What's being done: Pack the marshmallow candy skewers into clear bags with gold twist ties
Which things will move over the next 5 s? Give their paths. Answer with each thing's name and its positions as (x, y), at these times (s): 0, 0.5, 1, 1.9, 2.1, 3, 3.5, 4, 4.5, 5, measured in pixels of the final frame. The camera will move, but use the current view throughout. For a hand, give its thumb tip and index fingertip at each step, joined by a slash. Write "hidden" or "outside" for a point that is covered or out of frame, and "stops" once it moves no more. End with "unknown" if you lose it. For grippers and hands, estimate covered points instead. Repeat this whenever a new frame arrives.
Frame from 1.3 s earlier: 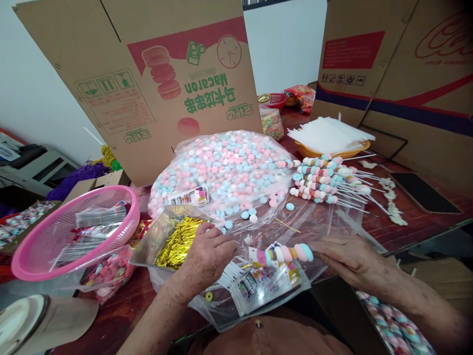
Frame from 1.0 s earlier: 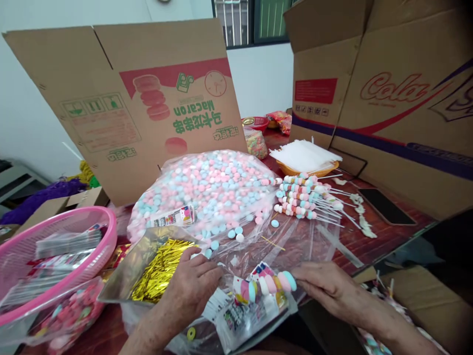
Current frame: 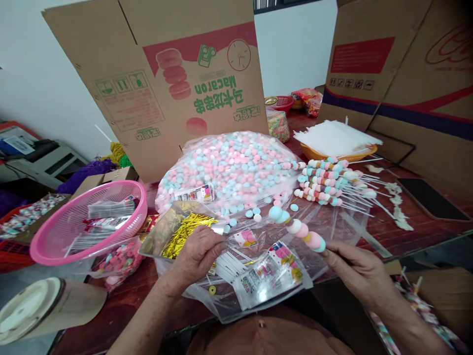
pastel marshmallow skewer: (297, 228) (285, 250) (286, 247) (288, 198) (293, 234) (292, 257) (280, 260) (269, 270) (260, 264) (258, 268)
clear printed candy bag: (244, 239) (247, 244) (254, 244) (253, 242) (246, 241) (262, 260) (261, 261) (261, 271) (248, 265) (254, 270)
left hand: (223, 246)/(227, 247) (225, 247)/(233, 244) (235, 248)/(238, 249) (240, 257)/(244, 262) (228, 254)/(236, 252) (242, 253)/(252, 252) (270, 274)/(267, 260) (268, 290)/(275, 252) (244, 283)/(241, 269) (258, 293)/(254, 274)
right hand: (321, 255)/(311, 251) (320, 260)/(305, 258) (320, 256)/(303, 252) (282, 228)/(286, 243) (312, 246)/(303, 242) (328, 247)/(314, 248) (308, 260)/(299, 267) unknown

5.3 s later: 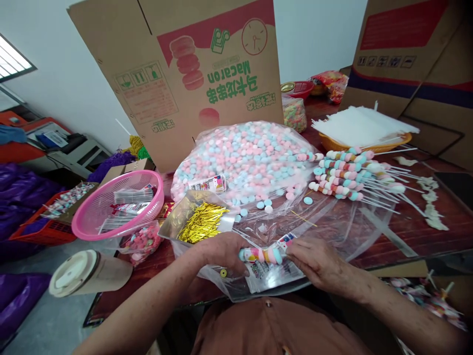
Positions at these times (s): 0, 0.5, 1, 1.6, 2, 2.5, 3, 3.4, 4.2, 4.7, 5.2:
pastel marshmallow skewer: (262, 255) (269, 245) (272, 251) (274, 254) (264, 256) (261, 255) (242, 261) (235, 259) (203, 277) (182, 289) (199, 284)
clear printed candy bag: (253, 255) (256, 243) (262, 252) (269, 256) (262, 256) (261, 255) (243, 259) (235, 259) (203, 277) (182, 289) (199, 284)
left hand: (249, 276)/(254, 262) (255, 247)/(245, 239) (274, 275)/(264, 250) (285, 278)/(273, 259) (263, 276)/(262, 259) (266, 261)/(267, 258) (248, 246)/(250, 256) (248, 262)/(248, 265) (214, 278)/(222, 274) (184, 262)/(192, 262) (201, 252)/(206, 251)
right hand: (291, 255)/(291, 264) (301, 250)/(298, 259) (312, 258)/(299, 256) (289, 257)/(290, 265) (287, 249)/(290, 257) (271, 246)/(276, 254) (253, 243)/(252, 238) (240, 250)/(244, 260) (216, 265)/(228, 279) (205, 234)/(208, 241) (223, 239)/(226, 245)

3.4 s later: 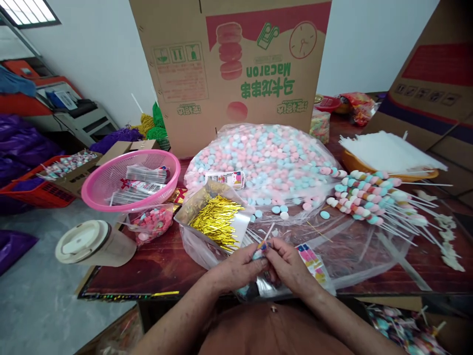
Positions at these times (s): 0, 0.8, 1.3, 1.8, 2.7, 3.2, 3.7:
pastel marshmallow skewer: (256, 256) (220, 269) (196, 277) (216, 275) (221, 276) (228, 287) (236, 283)
clear printed candy bag: (256, 256) (220, 269) (196, 277) (216, 275) (221, 276) (228, 287) (236, 283)
gold twist tie: hidden hidden hidden (241, 232) (226, 245) (230, 253) (246, 248)
left hand: (272, 262)/(270, 265) (231, 272)/(238, 269) (203, 249)/(207, 251) (222, 243)/(223, 243) (227, 245)/(230, 245) (233, 257)/(234, 260) (245, 250)/(239, 245)
right hand: (263, 248)/(264, 260) (236, 259)/(247, 276) (223, 225)/(225, 233) (244, 234)/(245, 240) (229, 244)/(236, 254) (232, 261)/(229, 261) (247, 253)/(247, 262)

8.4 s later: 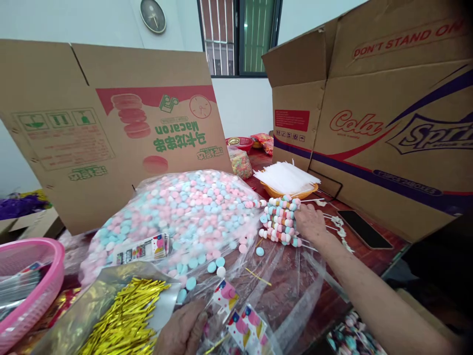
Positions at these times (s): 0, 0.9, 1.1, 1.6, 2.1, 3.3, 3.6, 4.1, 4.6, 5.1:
pastel marshmallow skewer: (285, 204) (262, 301) (263, 302) (265, 318) (242, 354) outside outside outside outside outside
clear printed candy bag: hidden (228, 320) (224, 315) (230, 334) outside outside outside outside outside outside
right hand: (301, 213)/(295, 216) (302, 290)/(280, 285) (305, 295)/(280, 290) (304, 305)/(278, 302) unknown

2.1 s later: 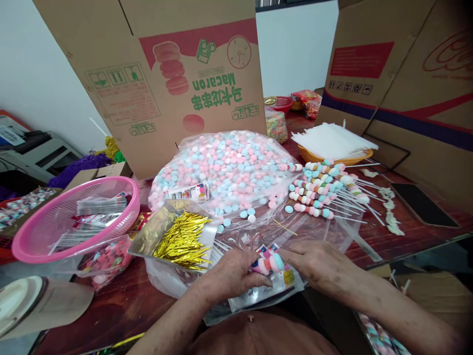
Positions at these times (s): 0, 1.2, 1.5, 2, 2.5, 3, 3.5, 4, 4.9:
pastel marshmallow skewer: (269, 263) (235, 277) (241, 279) (243, 280) (234, 265) (224, 288) (195, 302) (167, 316) (201, 312)
clear printed candy bag: (262, 264) (235, 277) (241, 279) (243, 280) (234, 265) (225, 284) (196, 300) (167, 316) (201, 312)
left hand: (271, 284)/(265, 271) (237, 307)/(242, 280) (253, 303)/(252, 286) (243, 267)/(243, 281) (230, 257)/(234, 263) (237, 275)/(238, 286) (236, 295)/(237, 294) (173, 284)/(175, 283) (205, 279)/(207, 284)

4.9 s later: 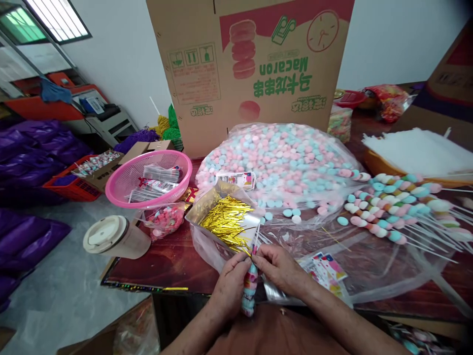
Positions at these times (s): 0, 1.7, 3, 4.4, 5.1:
pastel marshmallow skewer: (250, 287) (273, 205) hidden hidden hidden
clear printed candy bag: (250, 287) (273, 210) hidden hidden hidden
gold twist tie: (249, 254) (280, 261) hidden hidden hidden
pastel marshmallow skewer: hidden hidden (378, 220) (327, 241) (322, 240)
left hand: (255, 259)/(255, 264) (277, 223)/(274, 231) (312, 258)/(312, 253) (314, 229)/(319, 232) (312, 227)/(315, 232)
right hand: (250, 257)/(262, 269) (280, 246)/(291, 259) (416, 238)/(400, 239) (358, 261)/(347, 258) (348, 264)/(334, 259)

